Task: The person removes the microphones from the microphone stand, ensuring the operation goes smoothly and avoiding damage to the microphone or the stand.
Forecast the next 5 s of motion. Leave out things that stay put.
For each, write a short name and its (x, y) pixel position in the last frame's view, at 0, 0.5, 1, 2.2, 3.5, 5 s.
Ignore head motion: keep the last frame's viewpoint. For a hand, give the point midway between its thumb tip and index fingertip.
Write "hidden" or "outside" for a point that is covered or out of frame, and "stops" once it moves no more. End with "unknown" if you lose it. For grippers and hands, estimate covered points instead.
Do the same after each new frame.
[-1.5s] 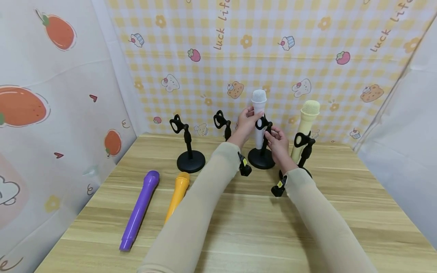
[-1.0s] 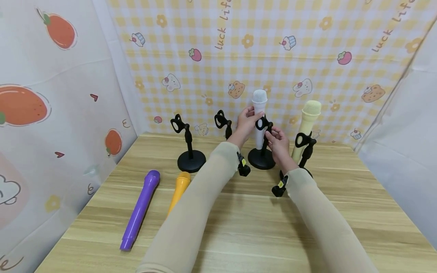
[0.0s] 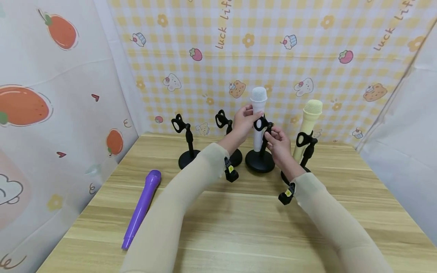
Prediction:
white microphone: (258, 117) (256, 120) (253, 126) (249, 140) (244, 151) (244, 152)
black microphone stand: (263, 148) (261, 151) (260, 156) (258, 172) (254, 182) (254, 183)
left hand: (257, 107) (254, 110) (251, 115) (247, 131) (242, 142) (243, 144)
right hand: (266, 130) (264, 133) (261, 139) (260, 155) (255, 166) (255, 167)

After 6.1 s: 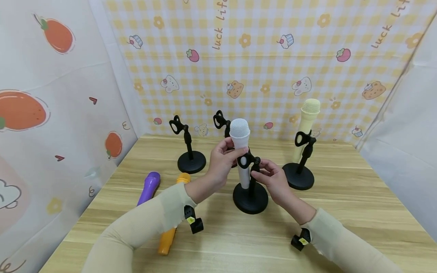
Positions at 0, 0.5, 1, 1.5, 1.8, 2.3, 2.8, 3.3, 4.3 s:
white microphone: (242, 152) (243, 151) (242, 151) (242, 149) (242, 149) (242, 145) (241, 141) (240, 140) (237, 136)
left hand: (242, 143) (242, 142) (241, 141) (241, 140) (241, 140) (241, 135) (239, 131) (238, 129) (234, 125)

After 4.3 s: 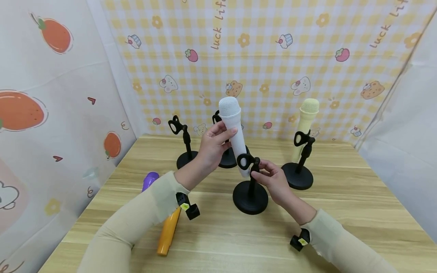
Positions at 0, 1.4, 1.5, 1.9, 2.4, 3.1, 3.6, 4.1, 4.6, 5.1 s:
white microphone: (236, 136) (232, 130) (231, 128) (229, 127) (224, 127) (222, 127) (214, 129) (206, 138) (210, 150) (212, 157)
left hand: (233, 125) (224, 120) (222, 118) (219, 118) (212, 119) (208, 117) (199, 119) (193, 124) (200, 134) (203, 139)

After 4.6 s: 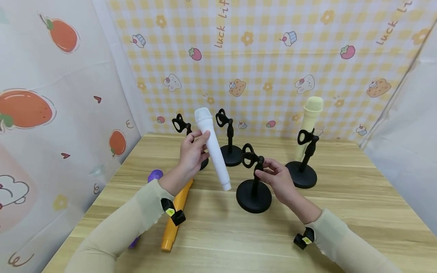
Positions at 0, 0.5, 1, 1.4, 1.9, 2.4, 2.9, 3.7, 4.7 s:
white microphone: (213, 148) (215, 155) (214, 163) (214, 170) (214, 178) (214, 185) (213, 190) (211, 197) (211, 203)
black microphone stand: (255, 183) (257, 181) (259, 175) (260, 167) (260, 160) (261, 154) (262, 150) (262, 144) (262, 143)
left hand: (204, 132) (207, 137) (208, 144) (210, 150) (210, 157) (211, 164) (209, 166) (209, 172) (210, 179)
right hand: (255, 169) (256, 167) (260, 160) (262, 151) (262, 143) (262, 137) (263, 133) (262, 125) (261, 124)

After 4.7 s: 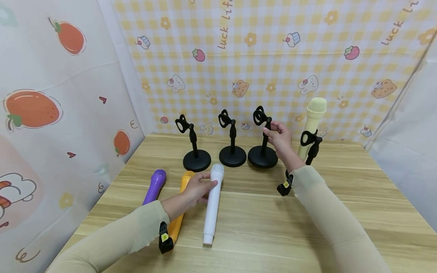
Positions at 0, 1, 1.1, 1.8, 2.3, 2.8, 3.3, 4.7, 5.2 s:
left hand: (212, 180) (212, 185) (212, 185) (213, 186) (213, 187) (213, 187) (213, 188) (211, 167) (223, 156)
right hand: (264, 125) (264, 128) (264, 128) (264, 129) (264, 129) (264, 129) (264, 129) (269, 139) (275, 145)

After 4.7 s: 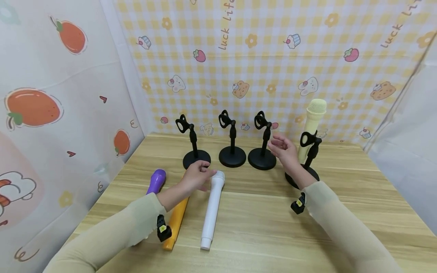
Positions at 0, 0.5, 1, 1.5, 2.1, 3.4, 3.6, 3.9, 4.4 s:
left hand: (211, 167) (223, 156) (241, 151) (260, 145) (275, 140) (306, 124) (308, 123) stops
right hand: (269, 140) (275, 145) (284, 151) (295, 153) (312, 152) (312, 149) stops

